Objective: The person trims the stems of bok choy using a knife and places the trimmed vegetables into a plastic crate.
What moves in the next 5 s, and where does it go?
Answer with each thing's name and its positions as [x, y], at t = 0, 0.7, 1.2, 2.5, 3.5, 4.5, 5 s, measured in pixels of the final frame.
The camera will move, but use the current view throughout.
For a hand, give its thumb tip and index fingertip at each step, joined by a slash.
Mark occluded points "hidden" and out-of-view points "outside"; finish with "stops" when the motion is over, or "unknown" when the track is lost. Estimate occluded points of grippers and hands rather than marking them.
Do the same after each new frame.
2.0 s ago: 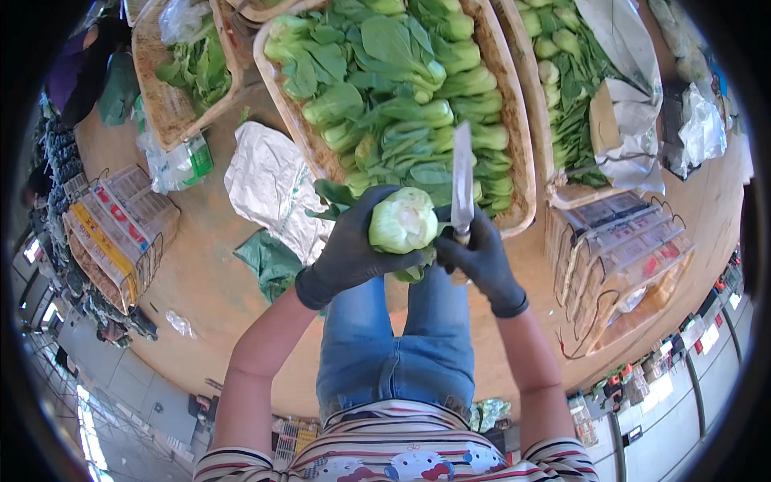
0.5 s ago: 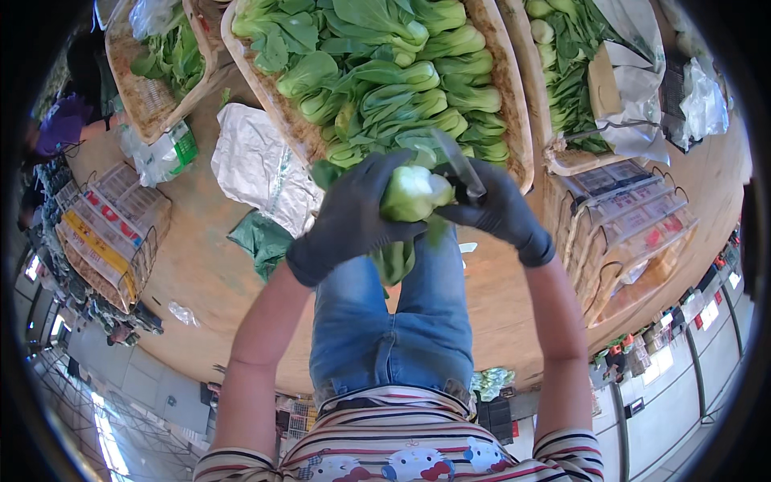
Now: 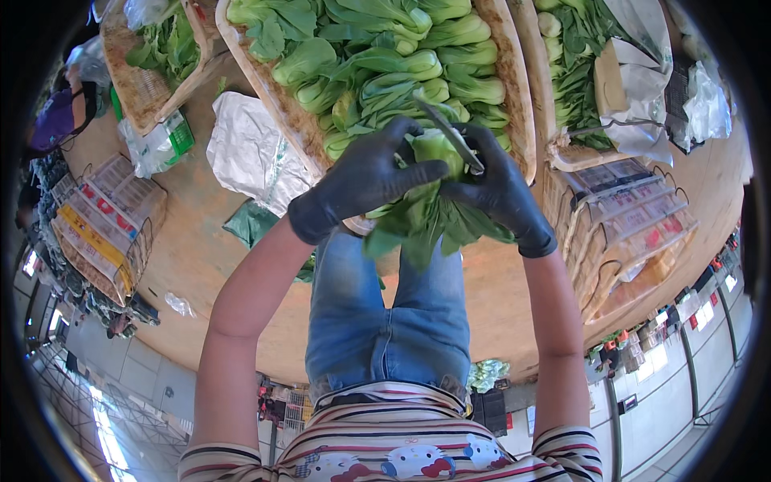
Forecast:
kitchen knife: [455, 141] [391, 157] [272, 82] [390, 200] [434, 145] [309, 90] [329, 78]
bok choy head: [434, 187] [339, 228] [247, 205] [288, 168] [288, 168] [288, 168] hidden
bok choy head: hidden [309, 89] [293, 99] [367, 169] [408, 182] [272, 209] [260, 164]
left hand: [435, 159]/[420, 131] [327, 221]/[332, 188] [253, 199]/[245, 202] [385, 208]/[362, 149] [417, 198]/[388, 128] [257, 210]/[250, 210] [265, 170]/[245, 169]
right hand: [441, 192]/[453, 132] [385, 183]/[389, 150] [298, 81]/[272, 61] [421, 191]/[432, 183] [412, 185]/[439, 134] [317, 114]/[304, 83] [335, 104]/[316, 73]

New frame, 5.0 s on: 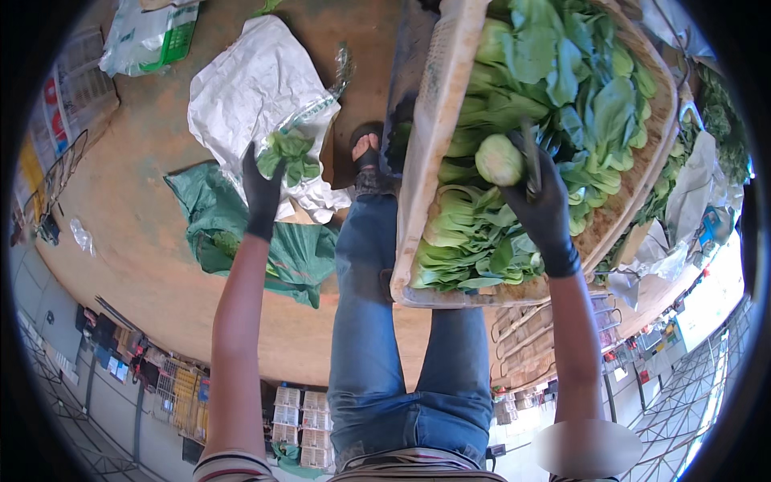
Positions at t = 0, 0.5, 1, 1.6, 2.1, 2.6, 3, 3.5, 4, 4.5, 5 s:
kitchen knife: [531, 163] [605, 317] [547, 339] [591, 301] [574, 269] [594, 87] outside [699, 115] [625, 290] [571, 283] [605, 288]
bok choy head: [500, 163] [619, 347] [603, 353] [572, 372] [463, 283] [238, 219] [179, 188] hidden hidden hidden hidden
bok choy head: hidden hidden hidden hidden hidden outside outside [670, 103] [606, 317] [578, 339] [578, 339]
left hand: [286, 164]/[255, 146] [580, 358]/[595, 288] [571, 366]/[588, 319] [565, 359]/[554, 311] [434, 232]/[443, 210] [239, 198]/[222, 199] [352, 367]/[390, 329] unknown
right hand: [507, 189]/[524, 142] [588, 336]/[613, 316] [561, 333]/[571, 331] [567, 347]/[574, 316] [564, 280]/[573, 271] [568, 99]/[591, 72] outside [661, 131]/[692, 107] [617, 305]/[627, 302] [571, 299]/[576, 302] [585, 332]/[591, 290]

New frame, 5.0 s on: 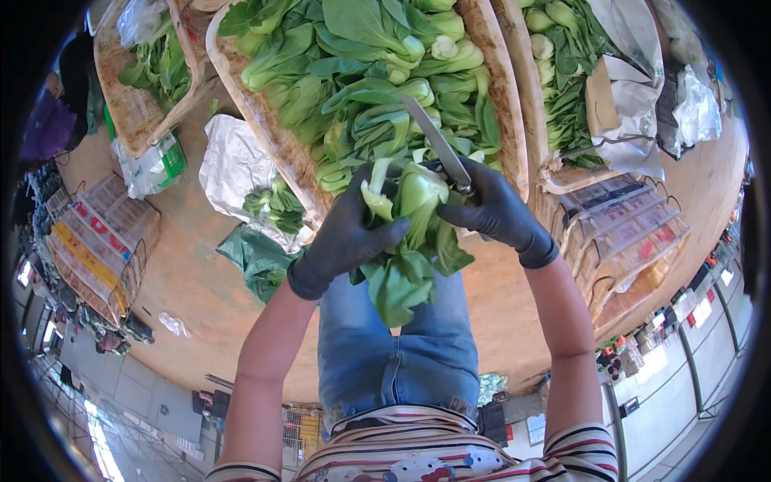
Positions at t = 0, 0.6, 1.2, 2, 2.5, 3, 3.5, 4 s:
kitchen knife: [443, 153] [453, 145] [416, 147] [444, 150] [400, 231] [424, 143] [239, 84] [273, 76]
bok choy head: [412, 223] [415, 214] [382, 241] [370, 253] [375, 246] [278, 222] [256, 261] hidden
bok choy head: hidden hidden hidden hidden hidden hidden [244, 81] [259, 105]
left hand: [405, 220]/[393, 168] [428, 229]/[411, 178] [370, 210]/[399, 197] [380, 269]/[397, 217] [388, 255]/[385, 205] [253, 200]/[286, 186] [255, 249]/[254, 254] [276, 200]/[220, 163]
right hand: [438, 213]/[432, 167] [429, 205]/[438, 167] [419, 193]/[425, 186] [442, 197]/[444, 181] [429, 224]/[441, 219] [420, 161]/[435, 159] [255, 87]/[240, 63] [271, 125]/[262, 75]

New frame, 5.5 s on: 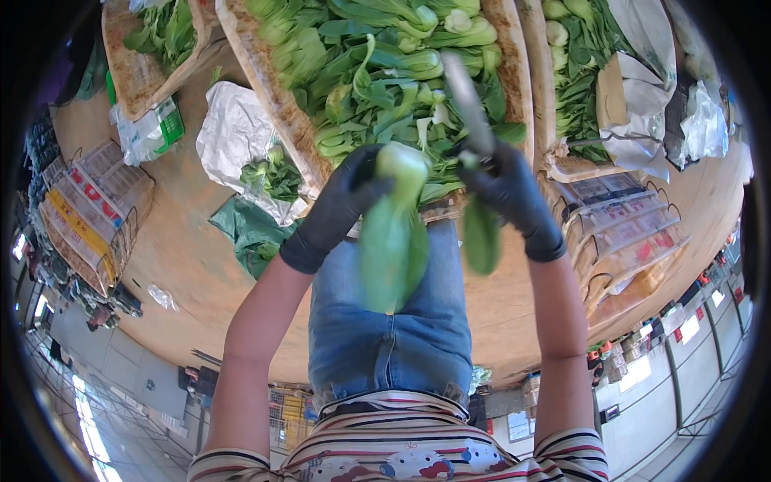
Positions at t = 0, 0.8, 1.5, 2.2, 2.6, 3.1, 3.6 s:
kitchen knife: [472, 118] outside [457, 41] [429, 192] [502, 136] [423, 131] [414, 138]
bok choy head: [395, 217] [263, 232] hidden hidden hidden hidden hidden
bok choy head: hidden outside [326, 94] [408, 165] [394, 182] [382, 216] [373, 214]
left hand: [381, 178]/[390, 156] [256, 214]/[267, 218] [272, 121]/[322, 90] [422, 195]/[400, 127] [407, 210]/[388, 140] [377, 219]/[393, 159] [359, 201]/[396, 169]
right hand: [458, 164]/[462, 147] outside [401, 132]/[400, 99] [455, 191]/[477, 194] [484, 161]/[493, 145] [413, 207]/[405, 142] [412, 212]/[416, 158]

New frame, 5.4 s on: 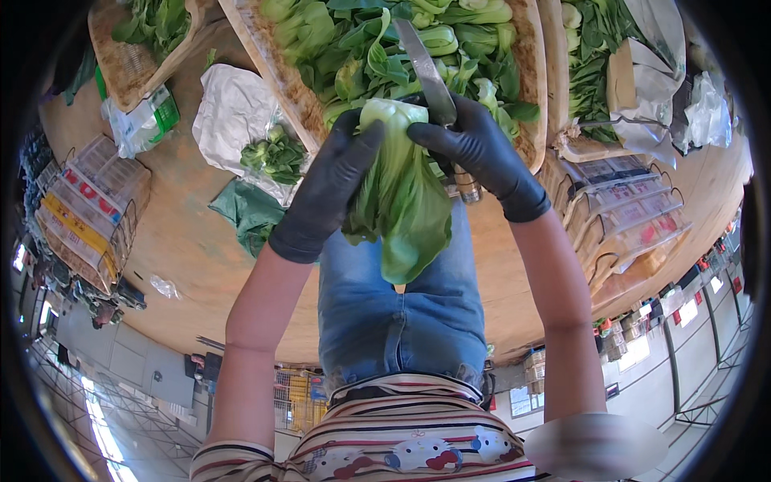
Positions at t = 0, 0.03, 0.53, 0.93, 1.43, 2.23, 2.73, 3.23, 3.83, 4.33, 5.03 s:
kitchen knife: [434, 90] [433, 89] [423, 198] [476, 129] [365, 92] [341, 115] [458, 124] [475, 194] [454, 139] [487, 105] [441, 162]
bok choy head: [398, 175] [397, 174] [389, 172] [384, 188] [264, 193] [247, 176] hidden hidden hidden hidden hidden
bok choy head: hidden hidden hidden hidden hidden [338, 93] [366, 127] [472, 159] [414, 194] [452, 177] [394, 210]
left hand: [381, 134]/[384, 110] [373, 136]/[379, 112] [405, 208]/[384, 148] [389, 215]/[370, 154] [276, 188]/[260, 176] [282, 188]/[275, 180] [428, 188]/[368, 109] [475, 211]/[454, 145] [430, 210]/[435, 149] [399, 139]/[404, 138] [424, 222]/[430, 161]
right hand: [410, 131]/[414, 116] [409, 130]/[413, 117] [456, 183]/[469, 185] [481, 147]/[493, 153] [367, 113]/[375, 100] [359, 134]/[339, 100] [397, 166]/[419, 98] [498, 180]/[511, 174] [448, 192]/[434, 137] [478, 149]/[469, 119] [461, 188]/[437, 144]

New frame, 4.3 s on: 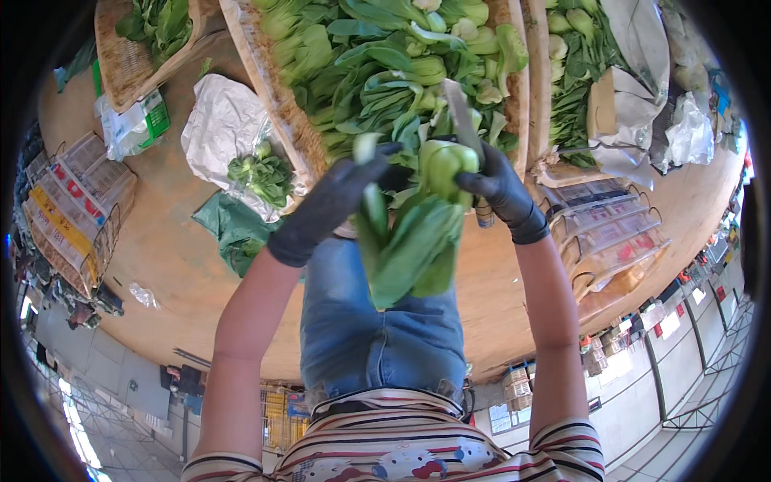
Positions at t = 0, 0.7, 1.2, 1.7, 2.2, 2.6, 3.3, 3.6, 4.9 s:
kitchen knife: [466, 135] [421, 189] [361, 231] [342, 155] [348, 159] [336, 165] [429, 149] [466, 194] [442, 149]
bok choy head: [431, 205] [377, 236] [287, 254] [243, 240] [236, 194] [231, 192] hidden hidden hidden
bok choy head: hidden hidden hidden hidden hidden [356, 169] [379, 155] [404, 206] [404, 214]
left hand: [382, 167]/[386, 165] [404, 246]/[410, 189] [326, 268]/[337, 192] [251, 222]/[245, 207] [243, 215]/[228, 217] [299, 238]/[288, 218] [389, 198]/[351, 133] [431, 231]/[412, 163] [405, 211]/[380, 147]
right hand: [456, 178]/[448, 147] [439, 214]/[418, 173] [376, 217]/[388, 216] [345, 169]/[347, 152] [361, 168]/[351, 151] [351, 175]/[336, 148] [386, 177]/[399, 140] [467, 189]/[484, 198] [409, 198]/[421, 158]

